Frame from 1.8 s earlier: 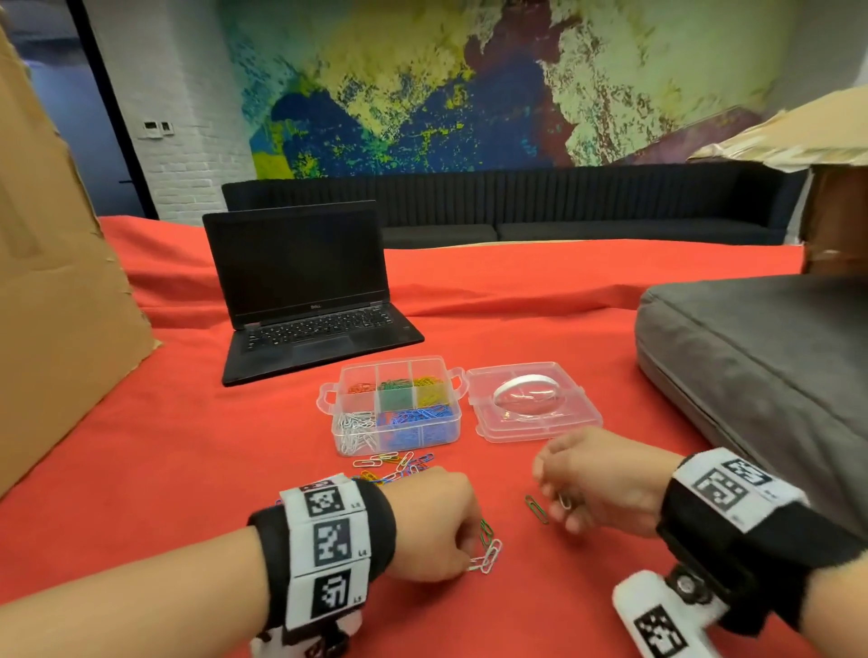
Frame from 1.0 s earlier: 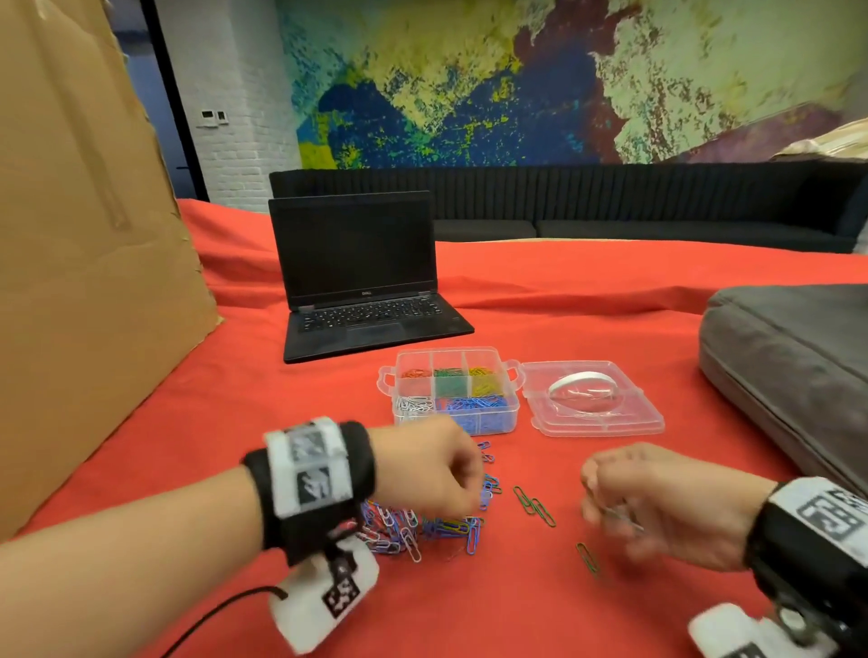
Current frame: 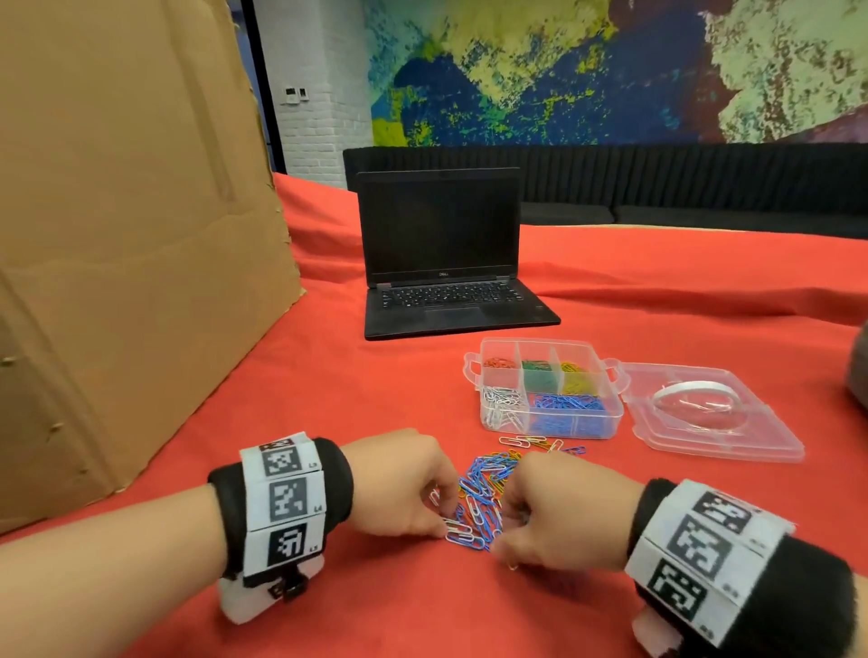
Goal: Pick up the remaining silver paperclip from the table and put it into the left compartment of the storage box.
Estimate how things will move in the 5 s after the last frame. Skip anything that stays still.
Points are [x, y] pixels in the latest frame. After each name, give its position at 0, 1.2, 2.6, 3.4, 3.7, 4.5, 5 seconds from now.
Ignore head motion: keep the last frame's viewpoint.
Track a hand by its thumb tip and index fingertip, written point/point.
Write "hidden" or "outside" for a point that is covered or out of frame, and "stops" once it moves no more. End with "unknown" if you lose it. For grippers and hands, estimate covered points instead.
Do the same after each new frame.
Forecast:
bunch of silver paperclips: [438, 499] [424, 475] [422, 404] [439, 441] [444, 453] [455, 454] [439, 433]
bunch of silver paperclips: hidden hidden [592, 479] [552, 497] [538, 504] [620, 473] [646, 506]
left hand: [452, 522]/[452, 509] [444, 493]/[439, 490] [452, 412]/[422, 415] [476, 503]/[473, 501] [472, 487]/[470, 486] [486, 484]/[476, 492] [466, 421]/[465, 428]
right hand: [495, 535]/[526, 536] [517, 504]/[539, 495] [544, 462]/[548, 475] [556, 458]/[574, 465] [536, 504]/[534, 504] [600, 426]/[593, 451] [602, 487]/[582, 487]

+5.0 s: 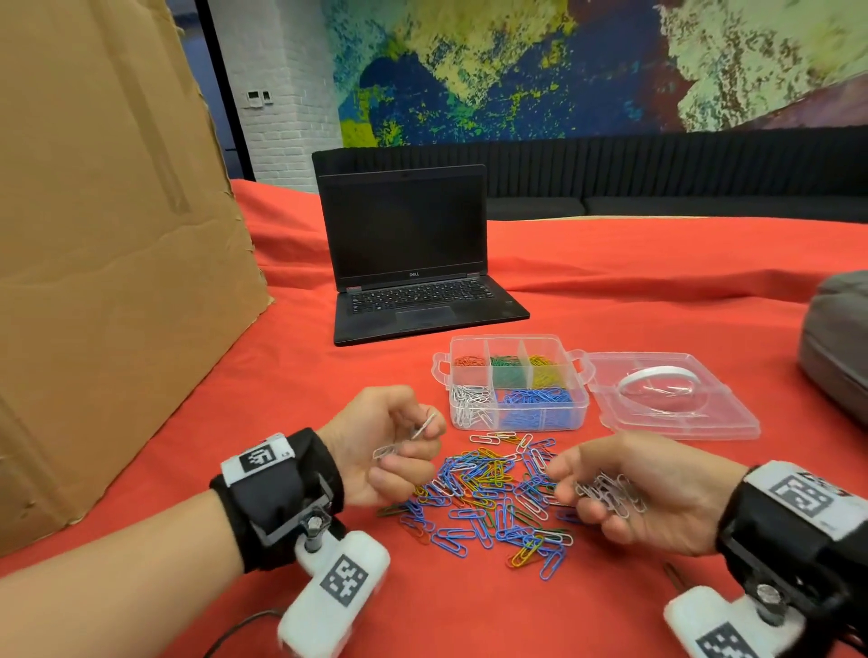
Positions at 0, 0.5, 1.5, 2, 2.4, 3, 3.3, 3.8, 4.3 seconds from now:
bunch of silver paperclips: [404, 437] hidden hidden [508, 482] [455, 413] [476, 400] [486, 394] [501, 385] [491, 393]
bunch of silver paperclips: [610, 494] [630, 494] [675, 495] [646, 506] [626, 515] [597, 526] [606, 534] [636, 445] hidden
left hand: [431, 423]/[430, 430] [541, 500]/[532, 501] [537, 510]/[526, 507] [521, 502]/[505, 506] [490, 405]/[483, 407] [539, 443]/[536, 444] [542, 459]/[535, 453] [501, 388]/[480, 394] [501, 400]/[489, 421]
right hand: [568, 478]/[549, 480] [600, 527]/[607, 540] [641, 485]/[646, 487] [576, 486]/[579, 501] [576, 506]/[577, 504] [598, 515]/[603, 519] [609, 532]/[622, 538] [631, 419]/[625, 420] [569, 449]/[534, 453]

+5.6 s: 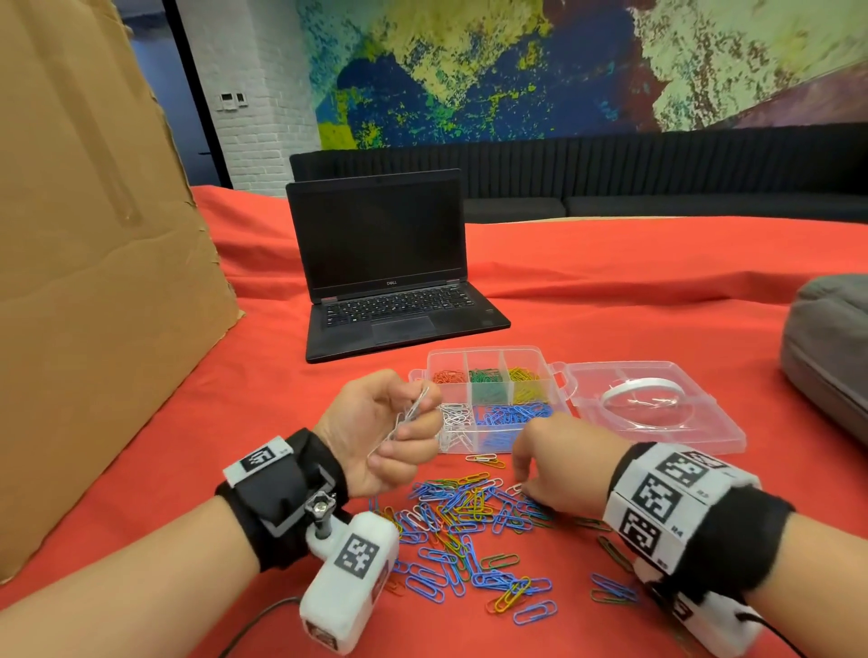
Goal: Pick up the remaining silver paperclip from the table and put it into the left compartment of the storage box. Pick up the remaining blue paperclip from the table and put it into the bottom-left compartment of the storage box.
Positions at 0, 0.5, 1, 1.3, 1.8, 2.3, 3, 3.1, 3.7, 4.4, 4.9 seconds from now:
bunch of silver paperclips: [407, 414] [426, 441] [442, 465] [450, 477] [440, 459] hidden hidden hidden hidden hidden hidden
bunch of silver paperclips: [517, 487] [604, 458] [541, 477] [511, 487] [525, 479] [538, 411] [544, 422] [532, 416] hidden hidden hidden
left hand: [435, 394]/[430, 405] [472, 482]/[469, 470] [457, 459]/[483, 454] [454, 466]/[446, 465] [443, 450]/[433, 457] [448, 353]/[452, 369] [425, 314]/[459, 325] [424, 310]/[456, 315] [419, 396]/[424, 380] [397, 394]/[405, 385] [435, 481]/[433, 481]
right hand: [523, 472]/[517, 476] [587, 445]/[585, 441] [521, 477]/[490, 481] [523, 471]/[504, 477] [530, 480]/[551, 497] [543, 424]/[574, 428] [550, 434]/[579, 438] [538, 429]/[571, 433] [459, 391]/[465, 397] [466, 318]/[435, 327] [565, 472]/[544, 457]

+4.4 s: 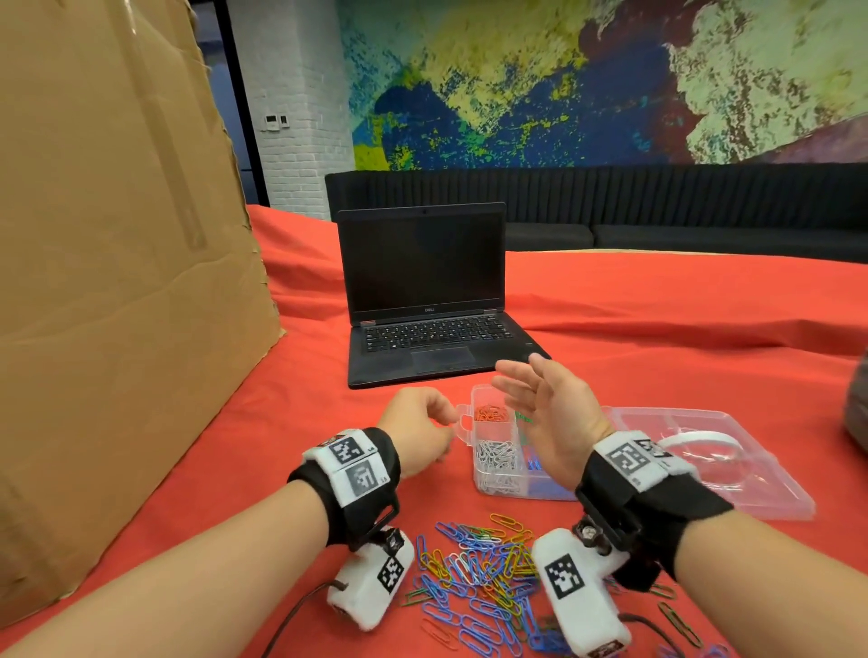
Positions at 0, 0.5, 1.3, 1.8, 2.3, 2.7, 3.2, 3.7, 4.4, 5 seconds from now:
bunch of blue paperclips: hidden hidden hidden [562, 527] [538, 519] [562, 571] [565, 572] [569, 573] [546, 586] [525, 599]
bunch of blue paperclips: hidden hidden hidden hidden [645, 548] [681, 565] hidden hidden [771, 594] [715, 582]
left hand: [444, 431]/[454, 423] [485, 527]/[482, 526] [559, 549]/[561, 531] [546, 522]/[547, 533] [549, 500]/[550, 498] [563, 561]/[544, 557] [555, 559]/[547, 553] [555, 569]/[554, 577] [572, 507]/[556, 534] [547, 635]/[533, 621]
right hand: [521, 360]/[489, 367] [622, 529]/[597, 510] [648, 560]/[629, 545] [606, 539]/[598, 538] [631, 530]/[620, 548] [632, 533]/[629, 544] [628, 588]/[633, 584] [712, 590]/[693, 598] [747, 556]/[748, 567] [653, 613]/[653, 624]

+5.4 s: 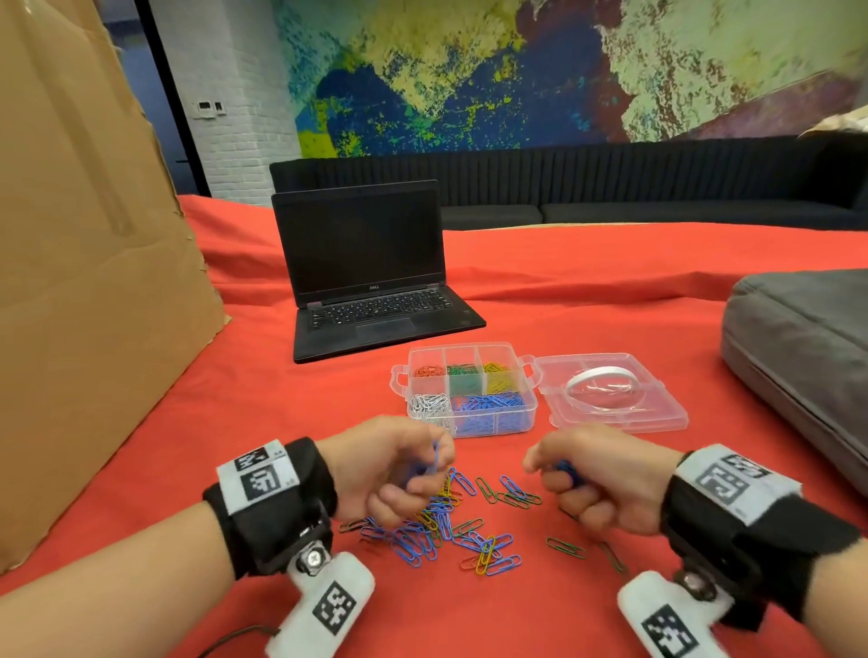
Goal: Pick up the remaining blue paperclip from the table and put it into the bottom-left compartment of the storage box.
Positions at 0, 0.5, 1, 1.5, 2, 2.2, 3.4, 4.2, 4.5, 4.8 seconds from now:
bunch of blue paperclips: [423, 465] [456, 473] [441, 462] [422, 449] [493, 543] [492, 545] hidden [402, 562] [399, 557] [411, 468]
bunch of blue paperclips: [568, 471] [522, 462] [548, 519] [522, 555] [540, 545] [537, 547] [503, 517] [461, 552] [466, 530] [492, 475]
left hand: [434, 463]/[439, 459] [475, 481]/[471, 475] [457, 459]/[447, 467] [462, 436]/[433, 441] [487, 547]/[479, 522] [479, 531]/[476, 528] [406, 509]/[394, 525] [400, 559]/[402, 551] [395, 548]/[389, 554] [409, 465]/[402, 477]
right hand: [532, 466]/[530, 472] [521, 465]/[540, 471] [491, 495]/[503, 512] [529, 546]/[531, 547] [540, 546]/[538, 531] [550, 537]/[545, 534] [472, 509]/[451, 521] [443, 530]/[466, 520] [472, 518]/[477, 514] [492, 492]/[512, 501]

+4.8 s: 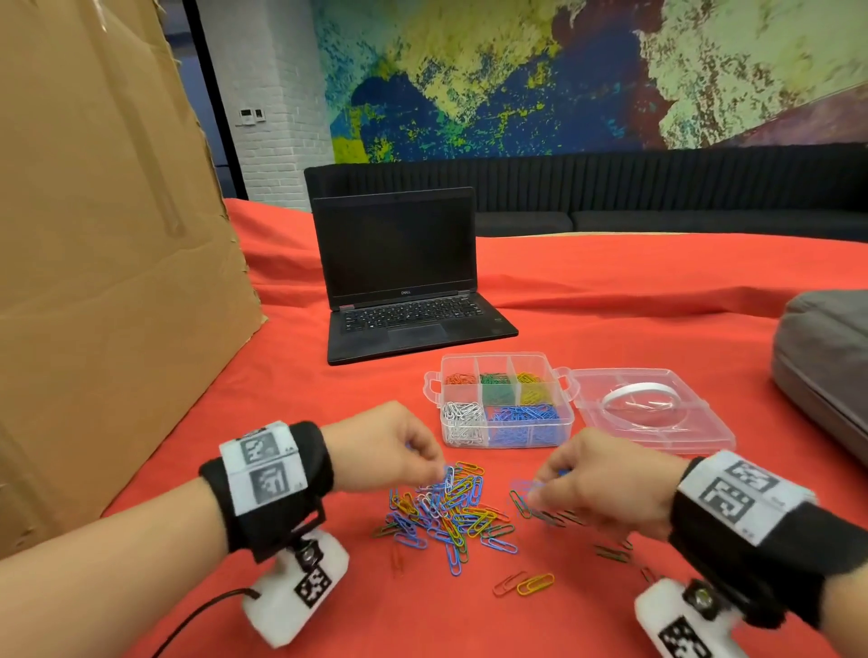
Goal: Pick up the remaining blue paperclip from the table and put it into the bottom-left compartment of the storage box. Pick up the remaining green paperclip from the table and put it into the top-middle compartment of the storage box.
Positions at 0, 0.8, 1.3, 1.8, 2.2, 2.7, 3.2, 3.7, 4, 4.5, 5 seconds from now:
bunch of blue paperclips: [445, 476] [475, 415] [490, 385] [516, 411] hidden hidden hidden hidden hidden hidden hidden
bunch of blue paperclips: [529, 488] hidden hidden [527, 411] hidden hidden hidden hidden hidden hidden hidden
bunch of green paperclips: hidden hidden hidden hidden [520, 499] [533, 505] [535, 436] [569, 517] [553, 516] [546, 452] [625, 548]
bunch of green paperclips: hidden hidden hidden hidden [611, 535] [611, 535] [611, 535] [611, 540] [616, 557] [720, 517] [690, 582]
left hand: [443, 473]/[436, 485] [496, 372]/[507, 372] [480, 325]/[518, 356] [476, 323]/[498, 337] [471, 438]/[480, 444] [528, 488]/[521, 490] [537, 439]/[554, 427] [567, 521]/[559, 506] [544, 518]/[535, 520] [552, 425]/[551, 449] [618, 541]/[608, 520]
right hand: [528, 506]/[549, 517] [536, 395]/[546, 399] [557, 367]/[551, 382] [537, 338]/[522, 368] [565, 454]/[562, 457] [634, 513]/[614, 491] [681, 553]/[681, 558] [610, 554]/[600, 514] [634, 546]/[646, 553] [696, 501]/[680, 506] [705, 569]/[718, 581]

